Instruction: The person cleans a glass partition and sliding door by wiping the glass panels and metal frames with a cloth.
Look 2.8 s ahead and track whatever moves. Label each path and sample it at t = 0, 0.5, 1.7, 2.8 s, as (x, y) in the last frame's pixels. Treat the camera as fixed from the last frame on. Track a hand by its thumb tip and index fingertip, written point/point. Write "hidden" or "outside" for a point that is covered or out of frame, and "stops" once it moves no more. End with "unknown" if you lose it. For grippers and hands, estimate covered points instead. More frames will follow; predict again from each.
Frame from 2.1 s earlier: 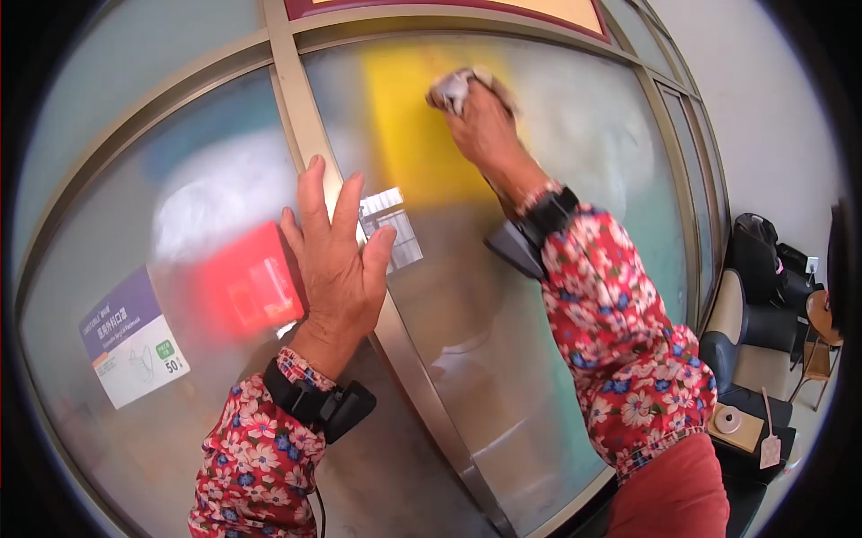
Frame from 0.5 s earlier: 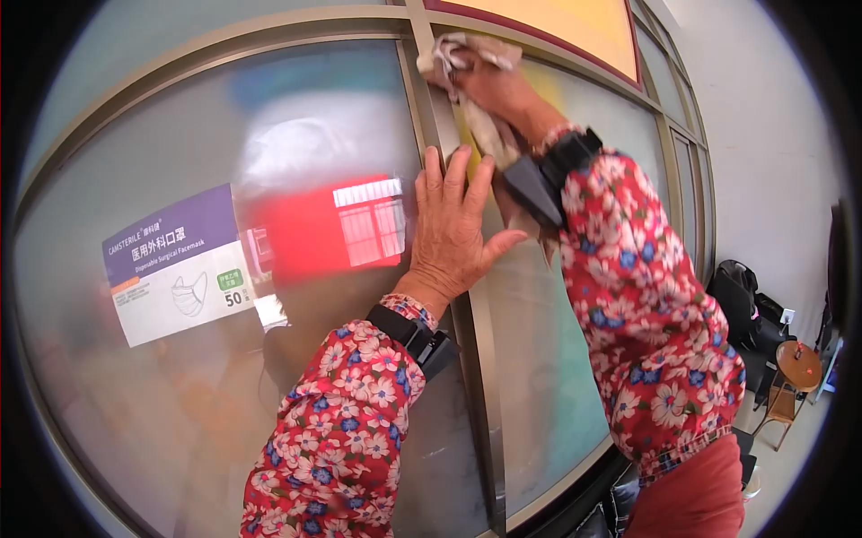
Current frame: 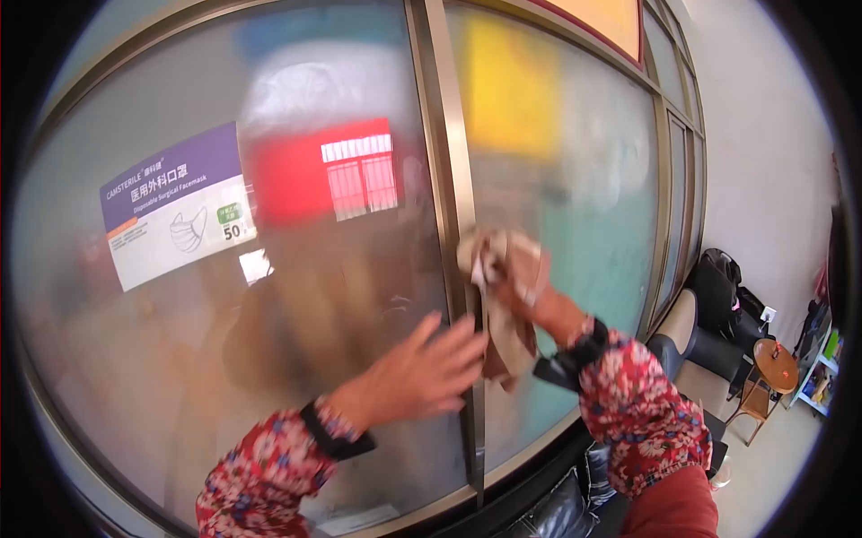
brown and cream checked cloth: (504, 293) hidden (50, 389) hidden

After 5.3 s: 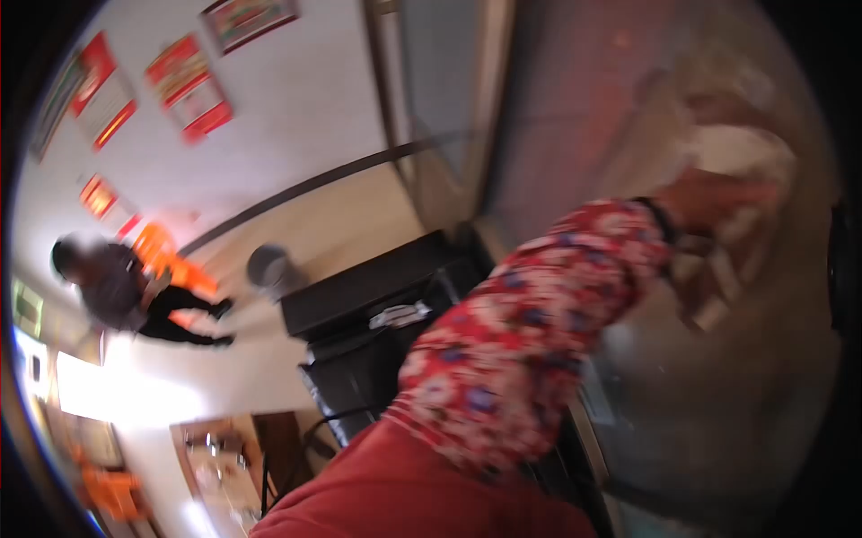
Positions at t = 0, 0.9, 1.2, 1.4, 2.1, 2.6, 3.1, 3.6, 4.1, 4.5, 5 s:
brown and cream checked cloth: (734, 202) outside (597, 7) hidden outside outside hidden hidden hidden hidden (645, 392)

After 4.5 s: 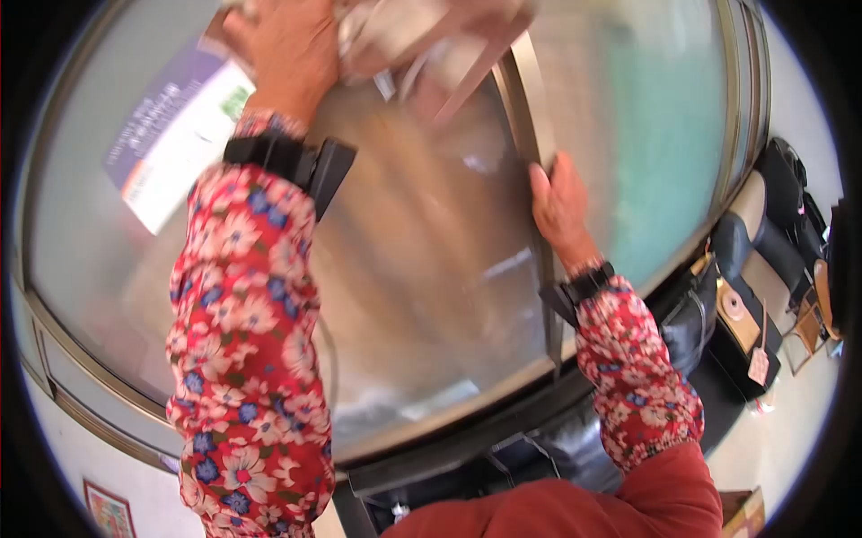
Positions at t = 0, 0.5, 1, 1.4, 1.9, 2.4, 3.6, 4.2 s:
brown and cream checked cloth: (404, 40) (424, 368) (496, 369) (541, 368) (458, 415) (543, 357) (464, 413) (371, 451)
left hand: (337, 29)/outside (415, 367)/(418, 350) unknown
right hand: (534, 169)/(547, 163) (511, 191)/(529, 183) unknown

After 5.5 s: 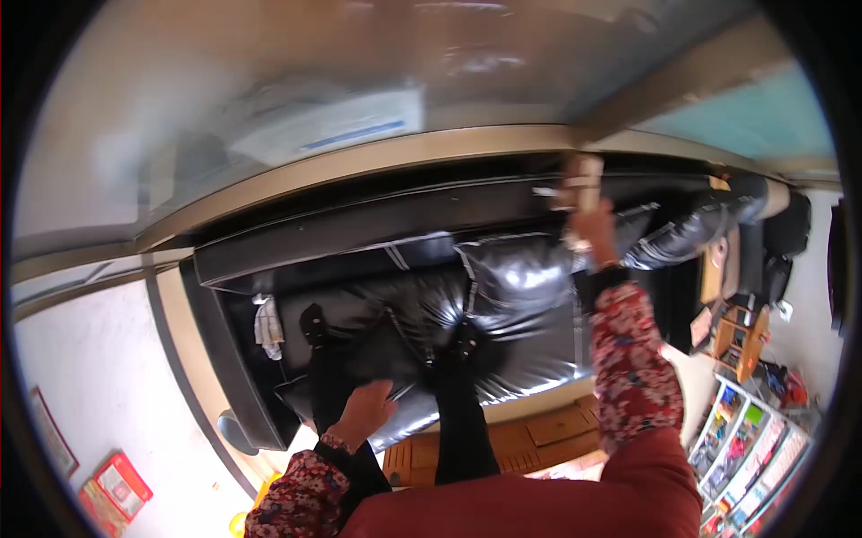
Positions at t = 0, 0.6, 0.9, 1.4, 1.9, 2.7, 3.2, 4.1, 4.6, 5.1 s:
brown and cream checked cloth: (579, 195) (296, 224) (173, 349) (394, 152) (137, 252) (188, 350) (140, 261) (158, 245) (177, 241) (148, 260)
left hand: (392, 406)/(388, 393) (281, 404)/(277, 394) (258, 410)/(254, 402) (261, 412)/(260, 403) (247, 412)/(243, 406) (280, 447)/(284, 444) (258, 431)/(265, 429) (229, 424)/(233, 419) (202, 401)/(204, 395) (198, 421)/(199, 417)
right hand: (577, 214)/(581, 205) (289, 239)/(290, 213) (189, 340)/(180, 331) (359, 169)/(374, 131) (143, 264)/(132, 257) (183, 336)/(183, 334) (145, 248)/(138, 247) (152, 257)/(149, 235) (173, 250)/(172, 220) (148, 256)/(144, 243)

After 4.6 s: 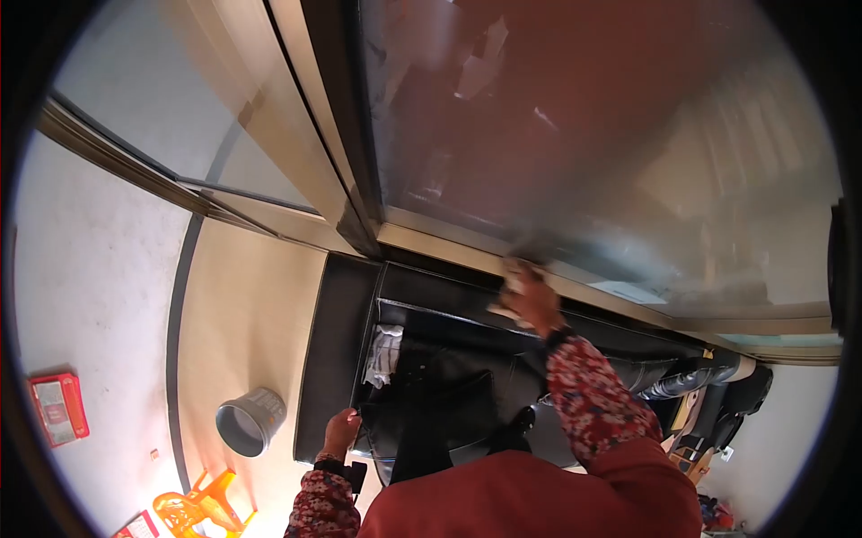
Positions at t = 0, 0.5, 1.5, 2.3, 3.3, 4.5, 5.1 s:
brown and cream checked cloth: (519, 289) (383, 253) hidden hidden hidden hidden hidden
left hand: (358, 419)/(354, 412) (334, 438)/(330, 432) (326, 412)/(320, 405) (200, 122)/(115, 68) unknown
right hand: (506, 292)/(512, 266) (387, 250)/(388, 233) unknown

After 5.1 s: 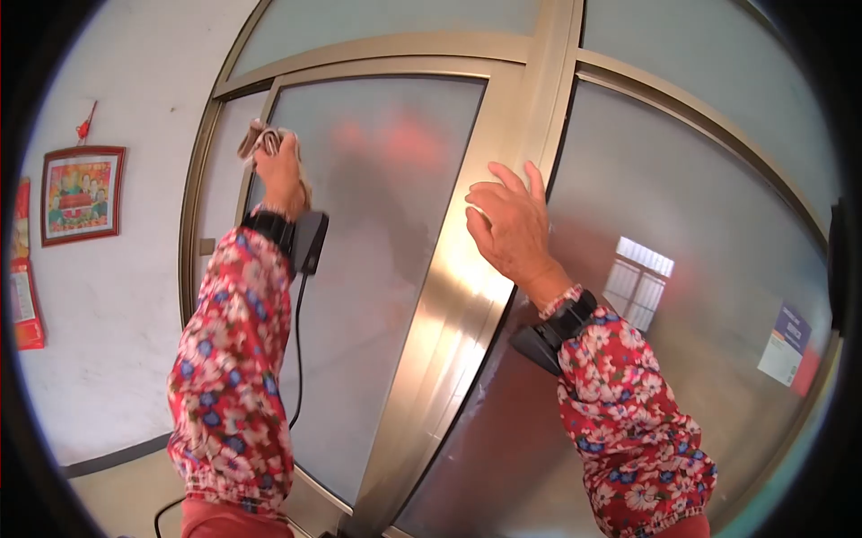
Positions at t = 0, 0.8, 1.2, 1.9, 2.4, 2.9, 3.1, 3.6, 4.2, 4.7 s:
brown and cream checked cloth: (269, 148) (445, 72) (424, 192) (377, 367) (455, 437) (725, 297) (708, 230) (546, 261) (588, 224) (612, 161)
left hand: (298, 135)/(284, 134) (468, 84)/(472, 74) (416, 203)/(429, 198) (386, 404)/(396, 387) (477, 499)/(477, 455) (473, 411)/(449, 357) (459, 400)/(445, 358) (453, 401)/(446, 360) stops
right hand: (466, 214)/(472, 195) (468, 222)/(487, 203) (467, 222)/(484, 210) (495, 197)/(501, 182) (496, 459)/(484, 438) (711, 303)/(730, 277) (681, 224)/(708, 194) (540, 273)/(543, 251) (584, 217)/(593, 191) (590, 184)/(608, 164)

